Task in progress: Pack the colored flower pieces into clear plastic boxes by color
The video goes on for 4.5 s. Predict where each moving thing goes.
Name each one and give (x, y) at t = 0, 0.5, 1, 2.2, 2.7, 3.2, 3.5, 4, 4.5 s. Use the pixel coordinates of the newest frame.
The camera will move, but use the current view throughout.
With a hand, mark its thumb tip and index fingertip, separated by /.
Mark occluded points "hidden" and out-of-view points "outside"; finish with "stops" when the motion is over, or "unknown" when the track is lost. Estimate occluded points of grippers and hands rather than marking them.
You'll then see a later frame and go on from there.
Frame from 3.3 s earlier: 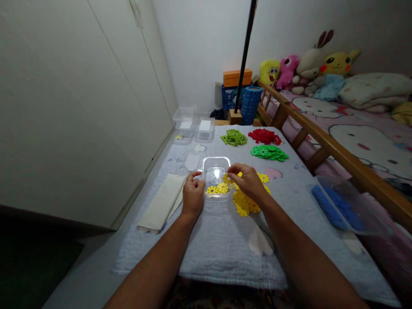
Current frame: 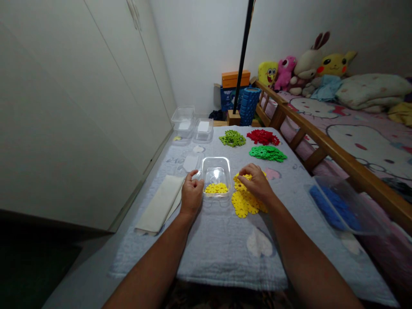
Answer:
yellow flower piece: (239, 178) (219, 185) hidden hidden hidden hidden hidden hidden hidden
yellow flower piece: hidden hidden hidden (241, 173) (221, 184) hidden hidden hidden hidden
yellow flower piece: hidden hidden hidden hidden hidden hidden (255, 177) (241, 171) (223, 182)
right hand: (239, 176)/(240, 179) (222, 183)/(219, 183) (247, 169)/(243, 168) (244, 171)/(242, 172) (225, 181)/(222, 182) (256, 175)/(253, 171) (256, 180)/(254, 177) (243, 171)/(245, 171) (229, 179)/(225, 178)

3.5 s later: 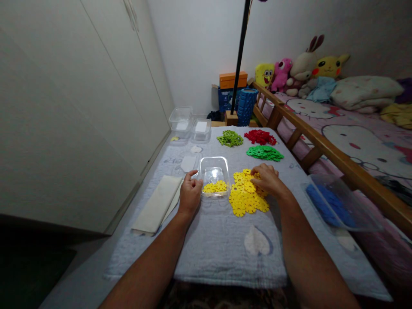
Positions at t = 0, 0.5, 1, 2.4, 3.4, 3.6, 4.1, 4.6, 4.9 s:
yellow flower piece: (252, 177) (238, 170) (221, 181) (221, 181) hidden hidden hidden hidden hidden
yellow flower piece: hidden hidden hidden (254, 174) (220, 179) stops
yellow flower piece: hidden hidden hidden hidden hidden hidden hidden (244, 177) (229, 177)
right hand: (253, 179)/(251, 176) (240, 170)/(242, 170) (226, 178)/(222, 178) (256, 172)/(252, 174) (226, 177)/(222, 176) (235, 172)/(230, 170) (245, 187)/(246, 184) (244, 175)/(246, 178) (232, 174)/(232, 176)

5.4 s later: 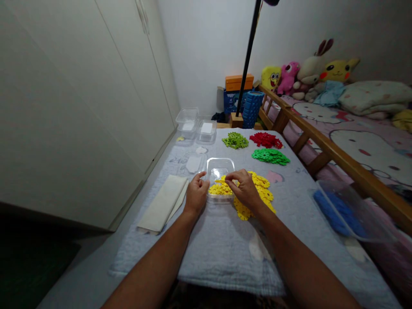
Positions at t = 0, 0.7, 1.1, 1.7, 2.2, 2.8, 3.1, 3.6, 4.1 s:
yellow flower piece: hidden hidden (243, 182) (225, 180) hidden hidden hidden hidden hidden
yellow flower piece: hidden hidden hidden hidden hidden (251, 175) (250, 175) (237, 169) hidden
right hand: (227, 180)/(225, 182) (244, 182)/(243, 179) (244, 181)/(243, 181) (231, 177)/(229, 179) (244, 170)/(240, 168) (252, 175)/(250, 175) (253, 171)/(252, 173) (242, 168)/(239, 171) (233, 173)/(231, 176)

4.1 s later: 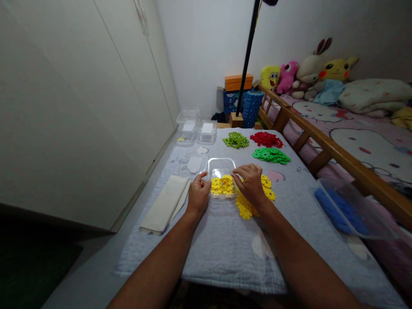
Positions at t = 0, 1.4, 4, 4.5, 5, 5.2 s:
yellow flower piece: hidden hidden hidden (257, 179) (245, 171) (225, 177)
right hand: (234, 173)/(233, 175) (240, 173)/(239, 175) (253, 166)/(249, 167) (255, 182)/(255, 177) (249, 170)/(249, 172) (230, 173)/(228, 176)

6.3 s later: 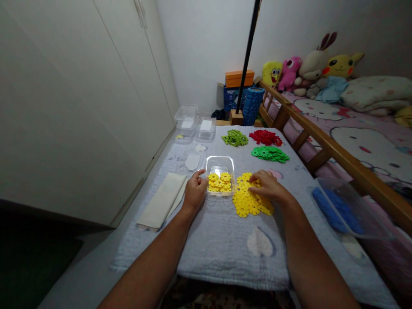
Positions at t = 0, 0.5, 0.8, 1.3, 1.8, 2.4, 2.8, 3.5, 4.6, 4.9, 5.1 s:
yellow flower piece: hidden hidden (250, 184) (250, 183) (235, 174) hidden hidden hidden hidden hidden hidden
right hand: (251, 188)/(250, 184) (251, 191)/(249, 184) (252, 189)/(251, 186) (251, 186)/(255, 184) (240, 174)/(240, 176) (251, 169)/(249, 169) (254, 176)/(251, 172) (254, 170)/(255, 172) (261, 170)/(257, 168) (261, 180)/(258, 176) (260, 180)/(258, 177)

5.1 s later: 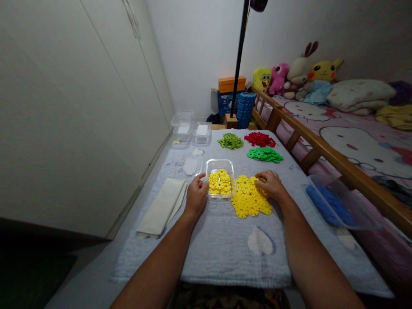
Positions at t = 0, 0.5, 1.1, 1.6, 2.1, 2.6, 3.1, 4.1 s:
yellow flower piece: (258, 180) (255, 178) (223, 170) hidden hidden hidden hidden hidden
right hand: (257, 181)/(255, 178) (258, 176)/(258, 177) (229, 168)/(226, 169) (244, 167)/(241, 167) (261, 181)/(257, 178) (259, 178)/(260, 179) (233, 177)/(231, 180) (249, 190)/(248, 186)

